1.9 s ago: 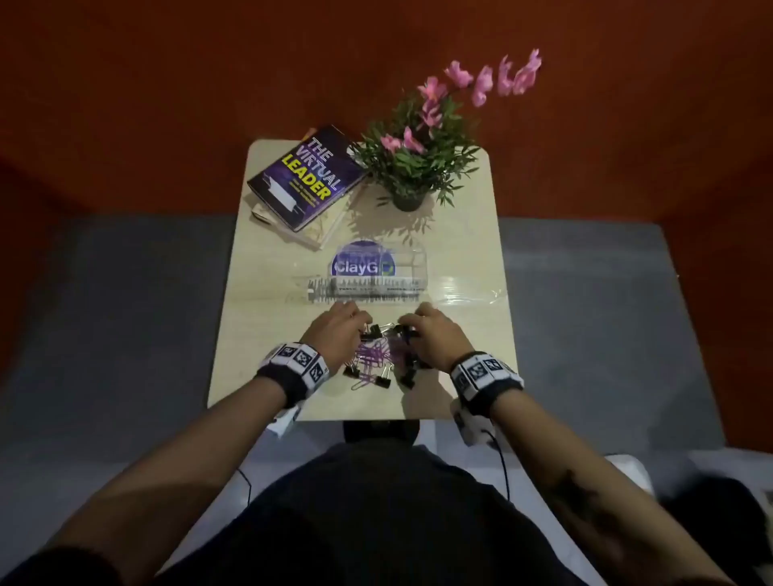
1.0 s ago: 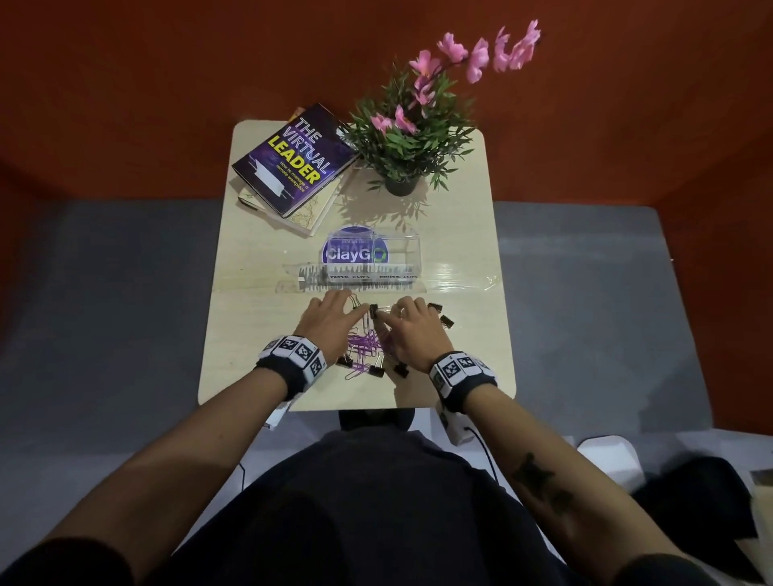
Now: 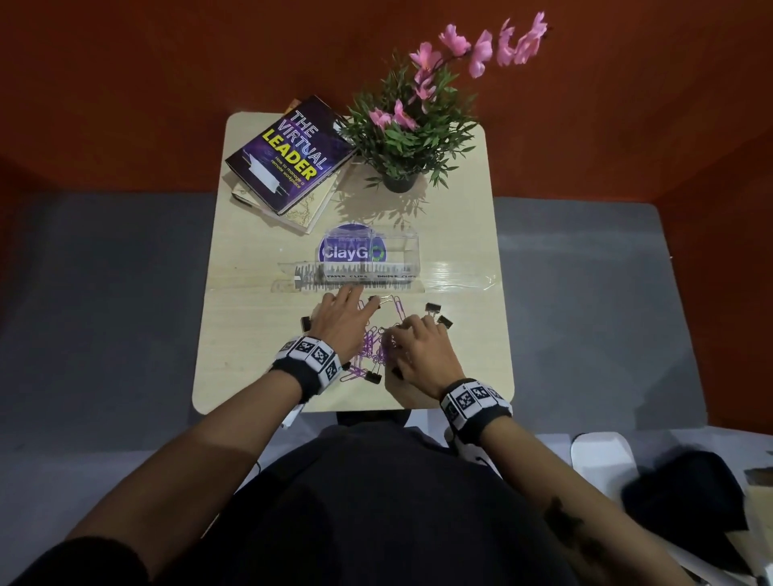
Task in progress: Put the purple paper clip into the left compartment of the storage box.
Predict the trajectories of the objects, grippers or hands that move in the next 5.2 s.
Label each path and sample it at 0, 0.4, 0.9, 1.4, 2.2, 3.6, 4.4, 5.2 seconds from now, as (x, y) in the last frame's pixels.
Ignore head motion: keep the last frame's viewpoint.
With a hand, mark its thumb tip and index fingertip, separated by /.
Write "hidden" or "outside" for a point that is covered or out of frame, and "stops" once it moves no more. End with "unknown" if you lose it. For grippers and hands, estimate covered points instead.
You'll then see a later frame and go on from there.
bunch of purple paper clips: (371, 346) (371, 346) (371, 346) (371, 346) (366, 343) (345, 259) stops
left hand: (351, 332)/(374, 298) (352, 343)/(354, 317) (328, 365)/(323, 333) (318, 364)/(314, 343) (353, 352)/(353, 342) (318, 334)/(326, 331) (312, 375)/(309, 363) (355, 355)/(345, 314)
right hand: (399, 354)/(393, 338) (393, 350)/(389, 333) (399, 368)/(404, 352) (419, 357)/(420, 354) (381, 349)/(381, 337) (385, 299)/(380, 300) (338, 365)/(330, 346) (379, 348)/(378, 321)

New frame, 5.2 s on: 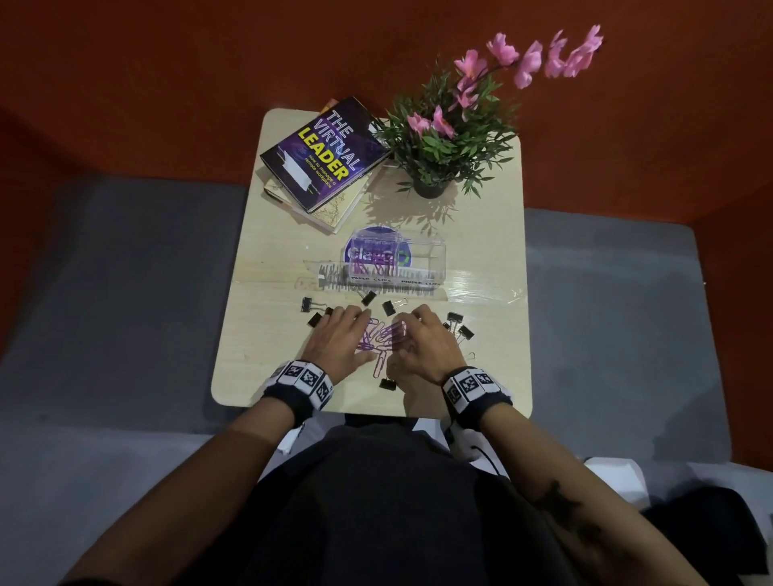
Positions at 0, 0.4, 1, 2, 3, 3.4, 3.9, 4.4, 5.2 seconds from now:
small bunch of purple paper clips: (380, 337) (379, 329) (413, 298) (376, 265) hidden hidden hidden hidden hidden
small bunch of purple paper clips: hidden hidden (390, 334) (390, 334) (388, 337) (384, 333) (370, 258) hidden hidden
left hand: (373, 359)/(366, 316) (368, 332)/(366, 325) (370, 278)/(370, 275) (378, 358)/(367, 325) (381, 344)/(382, 330) (374, 333)/(370, 333) (364, 268)/(358, 265) (365, 258)/(376, 258) (379, 336)/(372, 336)
right hand: (397, 354)/(398, 326) (402, 346)/(402, 336) (417, 307)/(415, 305) (415, 372)/(422, 355) (400, 342)/(402, 337) (405, 347)/(397, 348) (379, 256)/(382, 251) (395, 332)/(388, 325) (409, 317)/(418, 323)

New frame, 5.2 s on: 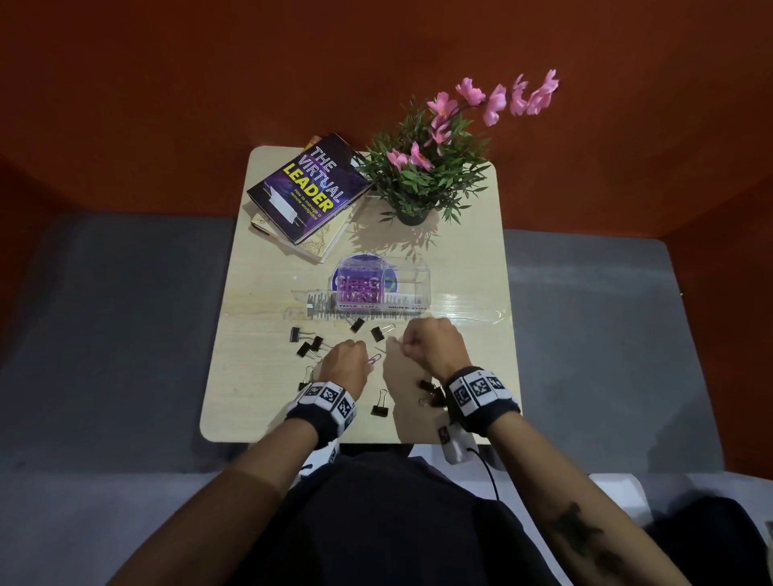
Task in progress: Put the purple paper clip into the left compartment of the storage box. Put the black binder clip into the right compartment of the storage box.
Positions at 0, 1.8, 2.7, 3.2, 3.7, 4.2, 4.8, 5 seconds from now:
black binder clip: (379, 411) (379, 411) (379, 411) (379, 411) (379, 411) (379, 411) (377, 385) hidden
black binder clip: (358, 325) (358, 325) (358, 325) (358, 325) (359, 326) (363, 342) hidden hidden
black binder clip: (295, 335) (295, 335) (300, 344) (303, 350) hidden hidden hidden hidden
black binder clip: (443, 340) (443, 340) (443, 340) (443, 340) (405, 347) (406, 347) hidden hidden
bunch of black binder clips: hidden (438, 373) (438, 373) (437, 371) (394, 359) (390, 362) (382, 357) (382, 352)

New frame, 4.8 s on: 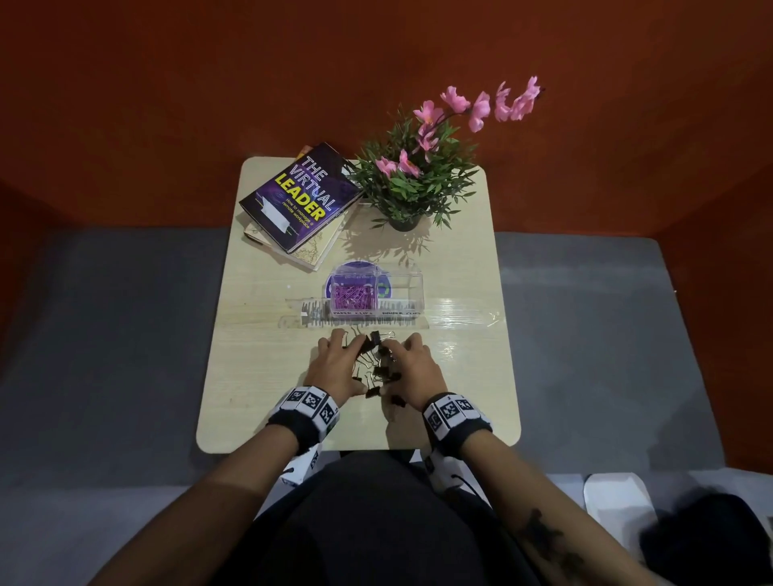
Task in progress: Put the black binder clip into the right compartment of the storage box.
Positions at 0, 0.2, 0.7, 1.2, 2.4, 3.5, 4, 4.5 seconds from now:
bunch of black binder clips: (377, 362) (377, 358) (383, 369) (383, 369) (385, 366) (387, 365) (391, 365) (398, 364)
left hand: (362, 390)/(362, 340) (365, 383)/(366, 348) (356, 369)/(359, 360) (389, 296)/(393, 291) (376, 388)/(379, 351) (392, 300)/(396, 297) (387, 397)/(394, 332) (387, 376)/(392, 358)
right hand: (385, 393)/(383, 348) (388, 371)/(379, 355) (409, 328)/(405, 314) (430, 326)/(427, 317) (391, 385)/(386, 346) (421, 294)/(420, 283) (392, 424)/(412, 355) (398, 381)/(400, 361)

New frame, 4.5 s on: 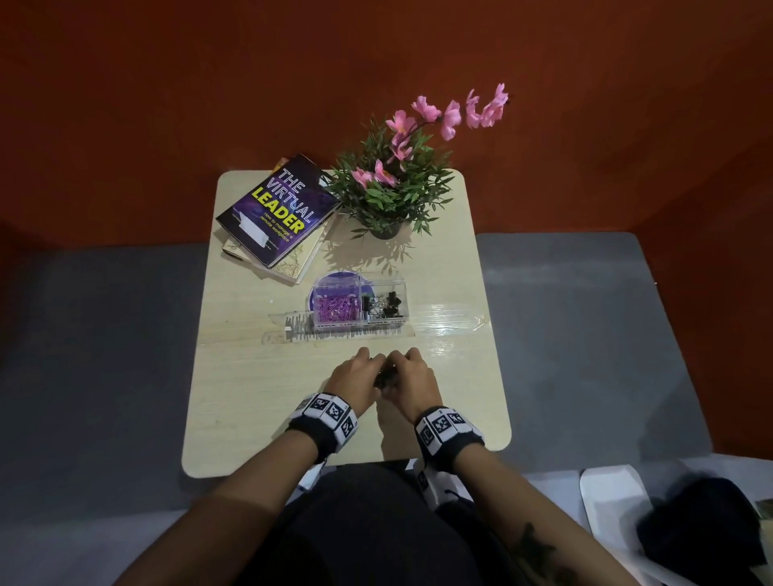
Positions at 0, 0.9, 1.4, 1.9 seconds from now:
bunch of black binder clips: (385, 375) (382, 302) stops
black binder clip: hidden (401, 380) (400, 382) (404, 309)
left hand: (375, 388)/(379, 368) (386, 311)/(387, 298) (379, 365)/(387, 349) (347, 423)/(349, 410)
right hand: (386, 391)/(388, 371) (406, 342)/(410, 335) (400, 390)/(402, 389) (395, 320)/(402, 300)

